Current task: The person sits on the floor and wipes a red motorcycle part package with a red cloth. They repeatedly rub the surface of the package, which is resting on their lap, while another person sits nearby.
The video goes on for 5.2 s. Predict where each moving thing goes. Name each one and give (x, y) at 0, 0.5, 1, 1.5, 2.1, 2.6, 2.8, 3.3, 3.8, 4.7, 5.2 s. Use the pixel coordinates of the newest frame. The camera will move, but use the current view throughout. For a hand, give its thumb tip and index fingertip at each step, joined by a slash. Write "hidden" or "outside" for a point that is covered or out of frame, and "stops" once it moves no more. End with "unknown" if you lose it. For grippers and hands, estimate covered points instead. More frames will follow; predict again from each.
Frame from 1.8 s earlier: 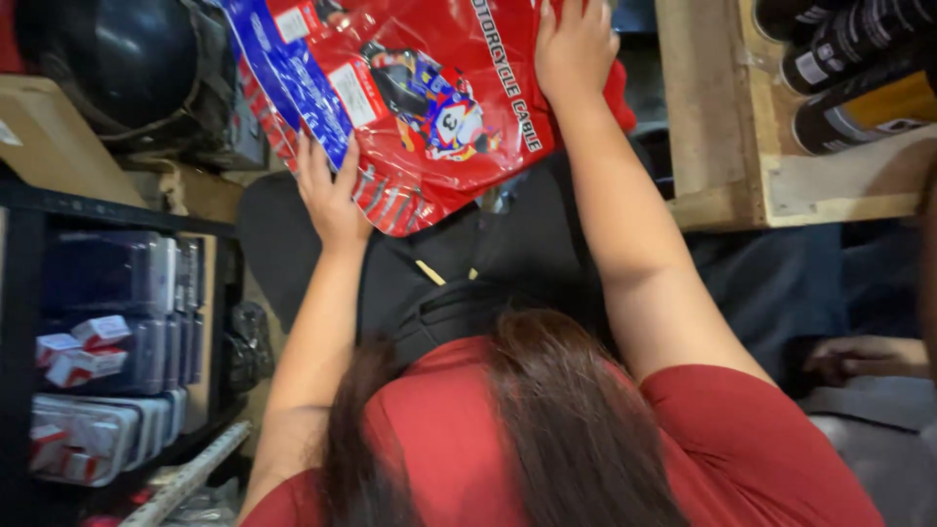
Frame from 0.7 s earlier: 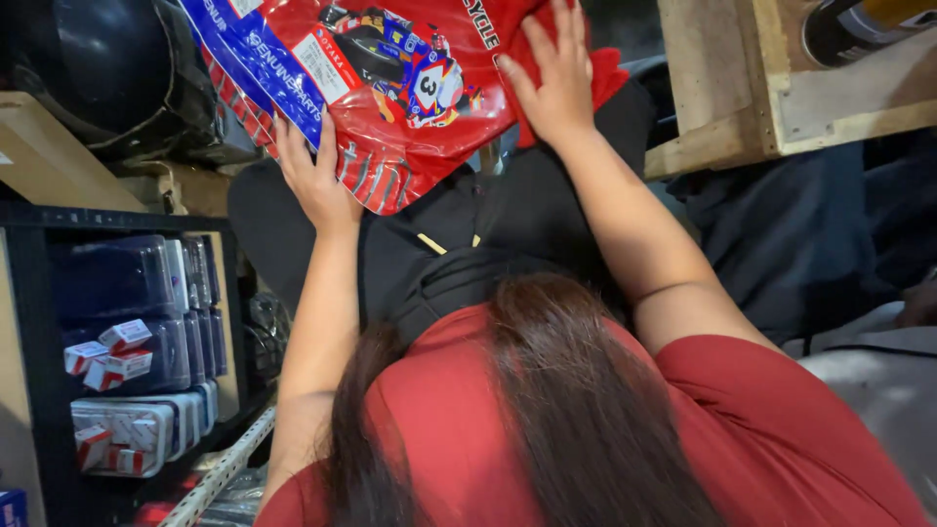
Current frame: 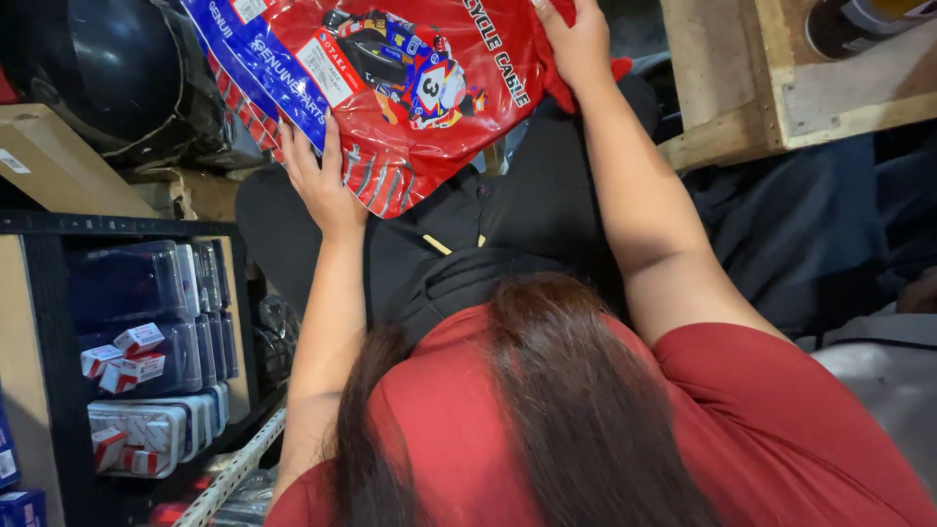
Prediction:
red cloth: (571, 51) (576, 56) (581, 53) (583, 45) (584, 57) (545, 33) (529, 24) (499, 32) (491, 41) (486, 45) (483, 46)
red motorcycle cable package: (417, 47) (425, 52) (420, 52) (424, 48) (425, 51) (434, 53) (440, 59) (439, 53) (442, 63) stops
left hand: (370, 148)/(333, 115) (369, 149)/(335, 115) (369, 149)/(334, 116) (362, 154)/(334, 119) (368, 153)/(334, 120) (362, 151)/(339, 117) (356, 142)/(344, 111) (348, 122)/(305, 109) (360, 135)/(347, 111) (346, 132)/(306, 117) (346, 131)/(305, 115)
right hand: (543, 4)/outside (578, 3)/outside (554, 10)/outside (570, 0)/outside (519, 29)/outside unknown

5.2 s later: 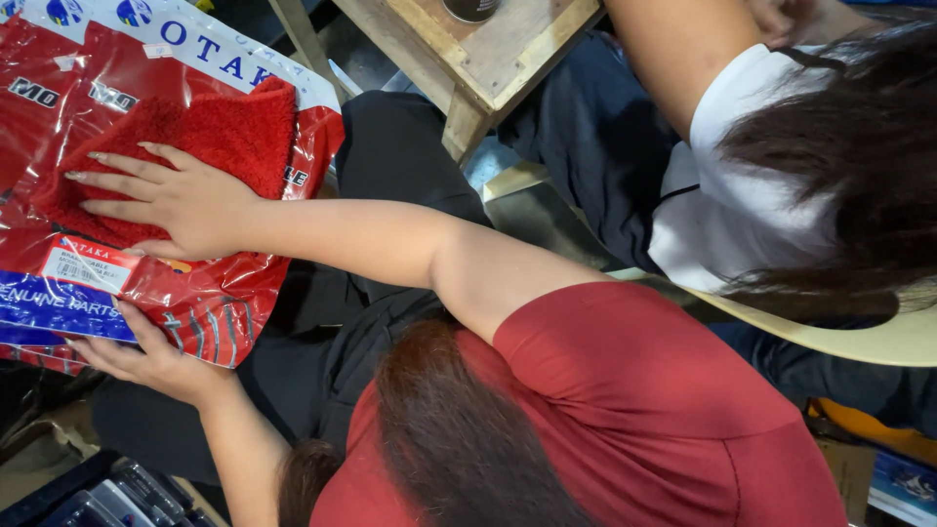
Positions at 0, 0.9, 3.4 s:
red cloth: (193, 155) (190, 149) (245, 85)
red motorcycle cable package: (168, 196) (166, 194) (194, 180)
left hand: (127, 313)/(79, 327) (145, 310)/(102, 307) (124, 319)/(84, 340)
right hand: (128, 254)/(84, 204) (129, 252)/(84, 202) (110, 154)/(94, 94)

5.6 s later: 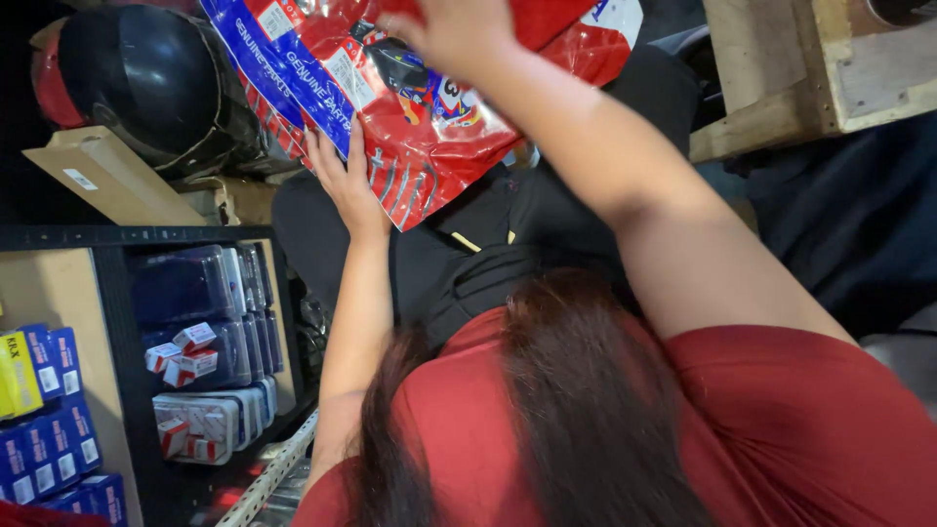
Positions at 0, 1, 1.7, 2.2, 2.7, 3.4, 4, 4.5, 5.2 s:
red cloth: (520, 18) (475, 23) (517, 11) (549, 2) (477, 119) (502, 98) (599, 15) (449, 73) hidden
red motorcycle cable package: (451, 62) (467, 57) (444, 41) (449, 36) (441, 24) (447, 35) (451, 33) (451, 32) (440, 35)
right hand: (391, 20)/outside (341, 51)/outside unknown

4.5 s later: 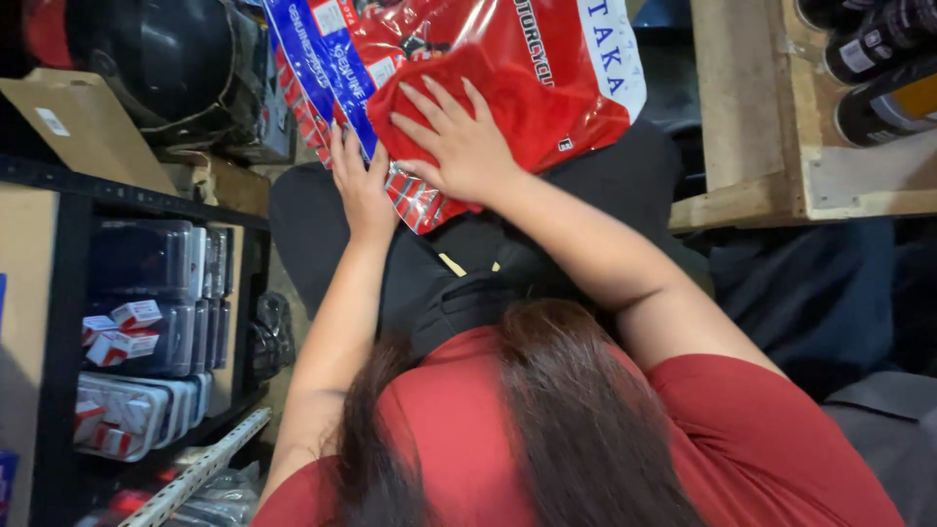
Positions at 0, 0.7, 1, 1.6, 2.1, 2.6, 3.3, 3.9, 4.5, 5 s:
red cloth: (476, 110) hidden hidden (438, 75) (560, 25) (598, 41) (478, 154) (607, 87) (654, 59) (694, 79)
red motorcycle cable package: (483, 76) (473, 76) (481, 79) (481, 83) (489, 80) (489, 81) (487, 79) (483, 81) (500, 80) (521, 83)
left hand: (392, 162)/(386, 140) (378, 154)/(386, 120) (396, 162)/(386, 123) (394, 165)/(388, 144) (393, 167)/(390, 131) (394, 167)/(391, 133) (398, 164)/(391, 135) (395, 169)/(391, 133) (415, 172)/(358, 134) (420, 169)/(360, 128)

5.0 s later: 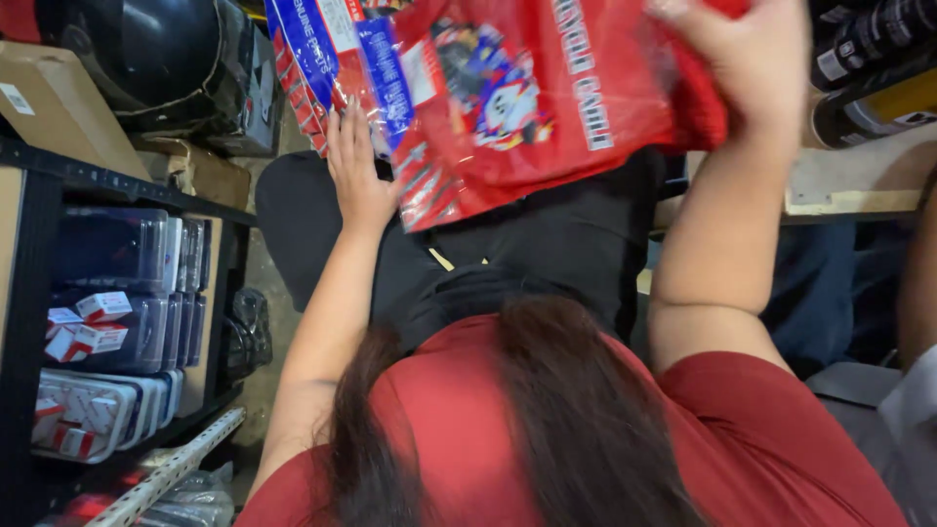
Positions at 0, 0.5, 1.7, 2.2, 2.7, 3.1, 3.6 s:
red cloth: (700, 73) (740, 58) (540, 67) (550, 72) (589, 73) (616, 74) (625, 33)
red motorcycle cable package: (527, 70) (666, 28) (505, 102) (499, 114) (498, 109) (525, 89) (502, 93)
left hand: (418, 156)/(359, 110) (430, 164)/(364, 108) (405, 149)/(392, 108) (398, 153)/(389, 116) (390, 153)/(371, 118) (434, 119)/(413, 91) (403, 117)/(385, 90)
right hand: (667, 11)/outside outside (435, 43)/(445, 12) (437, 29)/(438, 9) unknown

